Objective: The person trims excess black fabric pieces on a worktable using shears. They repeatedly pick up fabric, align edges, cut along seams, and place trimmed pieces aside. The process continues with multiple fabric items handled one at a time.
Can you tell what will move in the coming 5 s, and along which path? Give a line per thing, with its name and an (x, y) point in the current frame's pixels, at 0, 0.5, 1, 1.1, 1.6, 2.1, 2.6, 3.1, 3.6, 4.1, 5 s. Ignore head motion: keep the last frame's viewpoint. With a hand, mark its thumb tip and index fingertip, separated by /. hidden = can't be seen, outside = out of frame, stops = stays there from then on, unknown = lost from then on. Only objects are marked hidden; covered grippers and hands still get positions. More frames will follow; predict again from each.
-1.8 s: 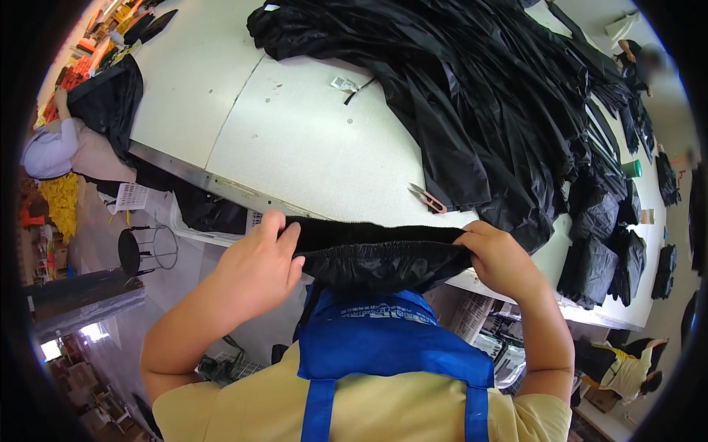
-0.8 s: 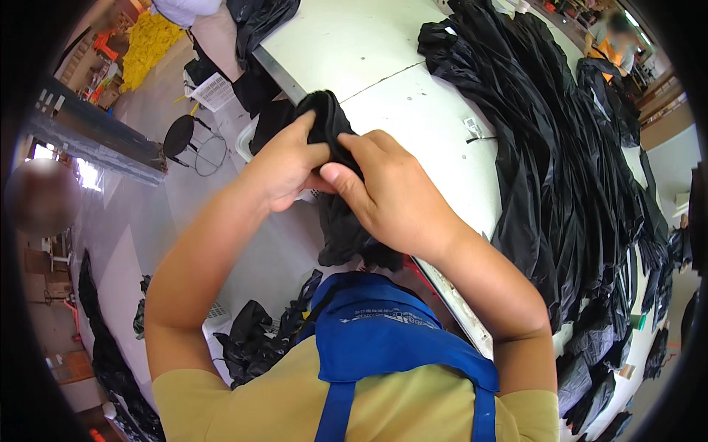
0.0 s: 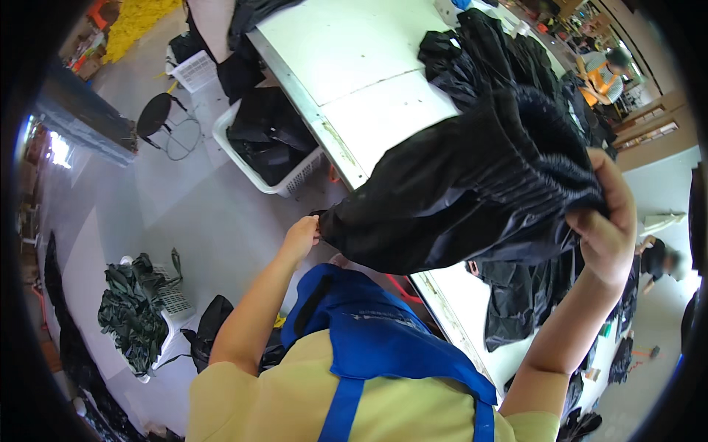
black rain pants: (465, 193) (462, 171) (433, 221) (439, 216) (444, 210) (437, 212) (435, 218) (440, 221) (442, 221) (445, 219) (447, 225)
red thread snips: (473, 267) (473, 267) (473, 267) (471, 257) (534, 253) (530, 256) (526, 257) (539, 257) (513, 274) (515, 279) (511, 284)
left hand: (316, 219)/(321, 223) (394, 297)/(442, 221) (426, 243)/(435, 223) (435, 245)/(441, 221) (439, 248)/(445, 219) (435, 249)/(438, 215) (431, 248)/(434, 219) (436, 253)/(440, 224) (440, 254)/(447, 228) (442, 262)/(448, 235) (441, 266)/(450, 236)
right hand: (575, 218)/(565, 159) (512, 68)/(503, 69) (462, 275)/(477, 261) (465, 275)/(475, 262) (507, 265)/(501, 253) (477, 276)/(488, 257) (470, 276)/(487, 256) (477, 274)/(496, 255) (460, 296)/(482, 270) (463, 305)/(478, 277) (457, 306)/(474, 278)

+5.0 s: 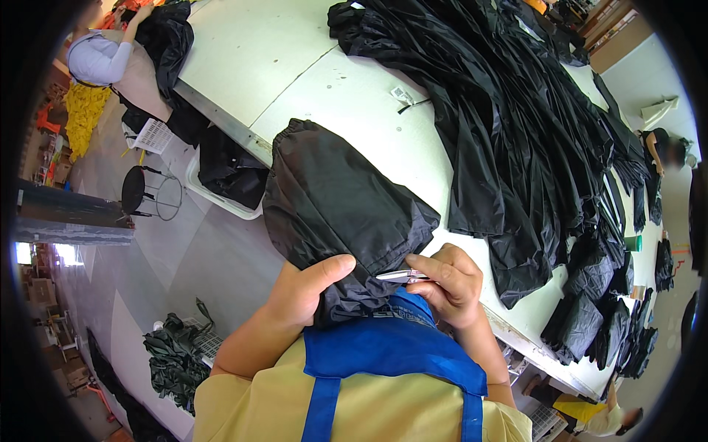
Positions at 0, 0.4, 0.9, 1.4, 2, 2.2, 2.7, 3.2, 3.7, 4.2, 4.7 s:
black rain pants: (345, 212) (348, 209) (386, 143) (353, 142) (353, 142) (359, 140) (367, 137) (380, 125) (433, 150) (414, 164) (434, 170)
red thread snips: (404, 276) (487, 235) (478, 124) (467, 110) (473, 89) (483, 87) (414, 132) (455, 160) (486, 184) (509, 203) (500, 231)
left hand: (347, 262)/(360, 221) (350, 271)/(362, 235) (337, 193)/(306, 138) (311, 161)/(324, 140) (319, 172)/(332, 147) (327, 172)/(332, 142) (390, 155)/(391, 131) (229, 87)/(238, 65) (424, 158)/(397, 90) (390, 137)/(400, 119) (445, 186)/(377, 85)
right hand: (402, 294)/(410, 258) (474, 250)/(478, 235) (438, 145)/(426, 104) (438, 120)/(405, 86) (433, 101)/(413, 67) (449, 93)/(429, 63) (391, 179)/(396, 104) (527, 110)/(508, 92) (493, 74)/(451, 66) (476, 214)/(489, 186) (454, 242)/(455, 233)

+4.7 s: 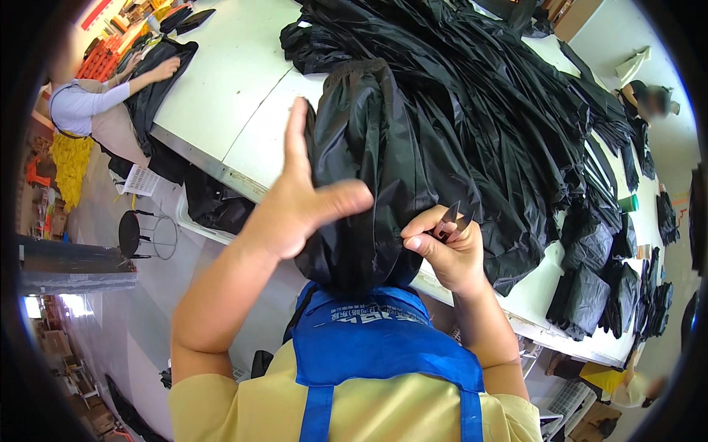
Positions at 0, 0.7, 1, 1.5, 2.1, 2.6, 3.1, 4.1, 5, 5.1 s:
black rain pants: (367, 177) (386, 204) (382, 203) (384, 203) (361, 203) (336, 179) (288, 172) (372, 193) (374, 344) (371, 336)
red thread snips: (454, 224) (510, 248) (446, 254) (439, 242) (449, 215) hidden hidden hidden (444, 227) (444, 227)
left hand: (371, 191)/(307, 105) (375, 233)/(384, 159) (372, 224)/(373, 154) (379, 231)/(369, 157) (352, 237)/(336, 165) (354, 260)/(377, 240) (350, 252)/(368, 231) (304, 251)/(315, 258) (351, 356)/(330, 354) (348, 349)/(319, 346)
right hand: (404, 244)/(404, 235) (504, 266)/(496, 227) (433, 268)/(452, 247) (421, 257)/(444, 236) (447, 214)/(463, 204) (388, 210)/(373, 121) (341, 180)/(345, 156) (450, 215)/(424, 209) (426, 362)/(430, 354) (429, 371)/(433, 339)

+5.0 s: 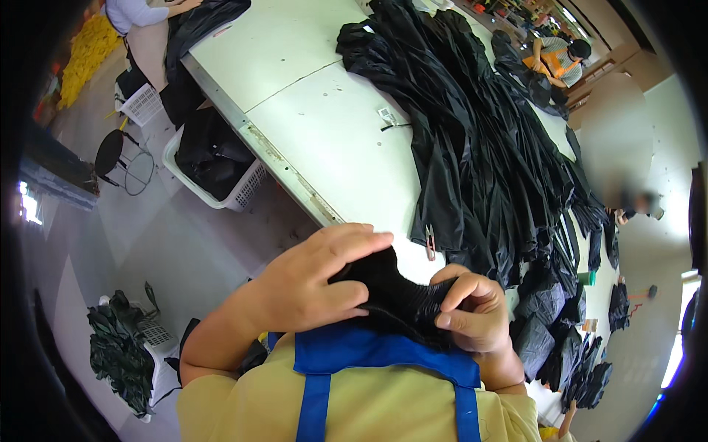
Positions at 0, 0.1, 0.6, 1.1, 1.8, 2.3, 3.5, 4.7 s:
black rain pants: (393, 296) (395, 286) (411, 232) (388, 232) (360, 228) (363, 234) (379, 205) (422, 193)
left hand: (359, 311)/(352, 297) (364, 299)/(347, 285) (388, 241)/(368, 225) (358, 247)/(371, 221) (368, 277)/(373, 272) (367, 283)/(383, 276) (339, 185)/(335, 153) (264, 199)/(256, 172)
right hand: (433, 323)/(442, 311) (437, 330)/(446, 299) (457, 277)/(458, 253) (400, 257)/(420, 241) (417, 262)/(410, 265) (440, 256)/(427, 270) (456, 237)/(444, 199) (633, 172)/(628, 161)

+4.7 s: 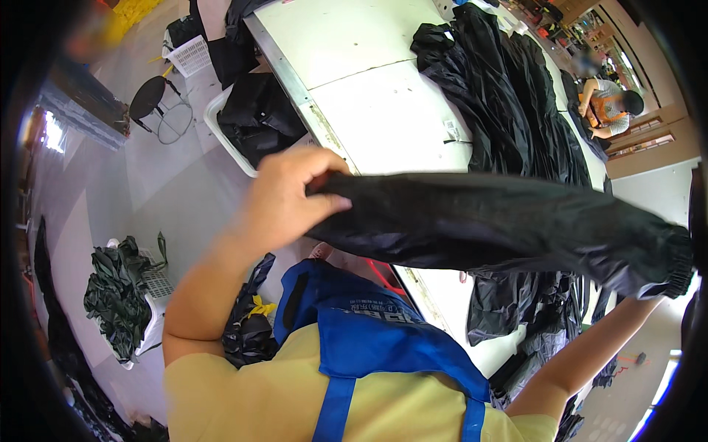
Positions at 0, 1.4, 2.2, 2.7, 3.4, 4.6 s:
black rain pants: (487, 227) (426, 232) (402, 188) (403, 191) (398, 182) (409, 199)
left hand: (340, 203)/(336, 171) (397, 259)/(402, 256) (350, 91)/(343, 80) (374, 86)/(365, 77) (372, 66)/(379, 66) (325, 107)/(326, 97)
right hand: (660, 250)/(659, 238) (534, 371)/(538, 365) (457, 297)/(474, 290) stops

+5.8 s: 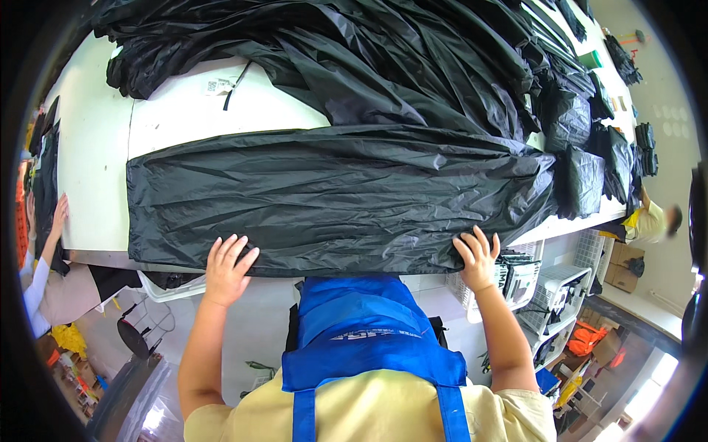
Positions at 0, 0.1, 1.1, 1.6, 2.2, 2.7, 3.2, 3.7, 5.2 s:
black rain pants: (343, 201) (343, 204) (357, 196) (363, 195) (396, 187) (404, 189) (411, 188) (315, 177) (310, 175)
left hand: (246, 276)/(254, 252) (231, 276)/(236, 255) (128, 228)/(127, 225) (203, 201)/(200, 188) (369, 227)/(376, 204) (402, 197)/(396, 186) (411, 202)/(423, 183) (428, 247)/(433, 224) (199, 185)/(188, 188)
right hand: (464, 263)/(456, 245) (471, 262)/(459, 248) (480, 223)/(483, 206) (452, 200)/(463, 203) (513, 182)/(516, 178) (538, 207)/(546, 208) (596, 236)/(591, 226) (264, 230)/(263, 196) (451, 233)/(464, 211)

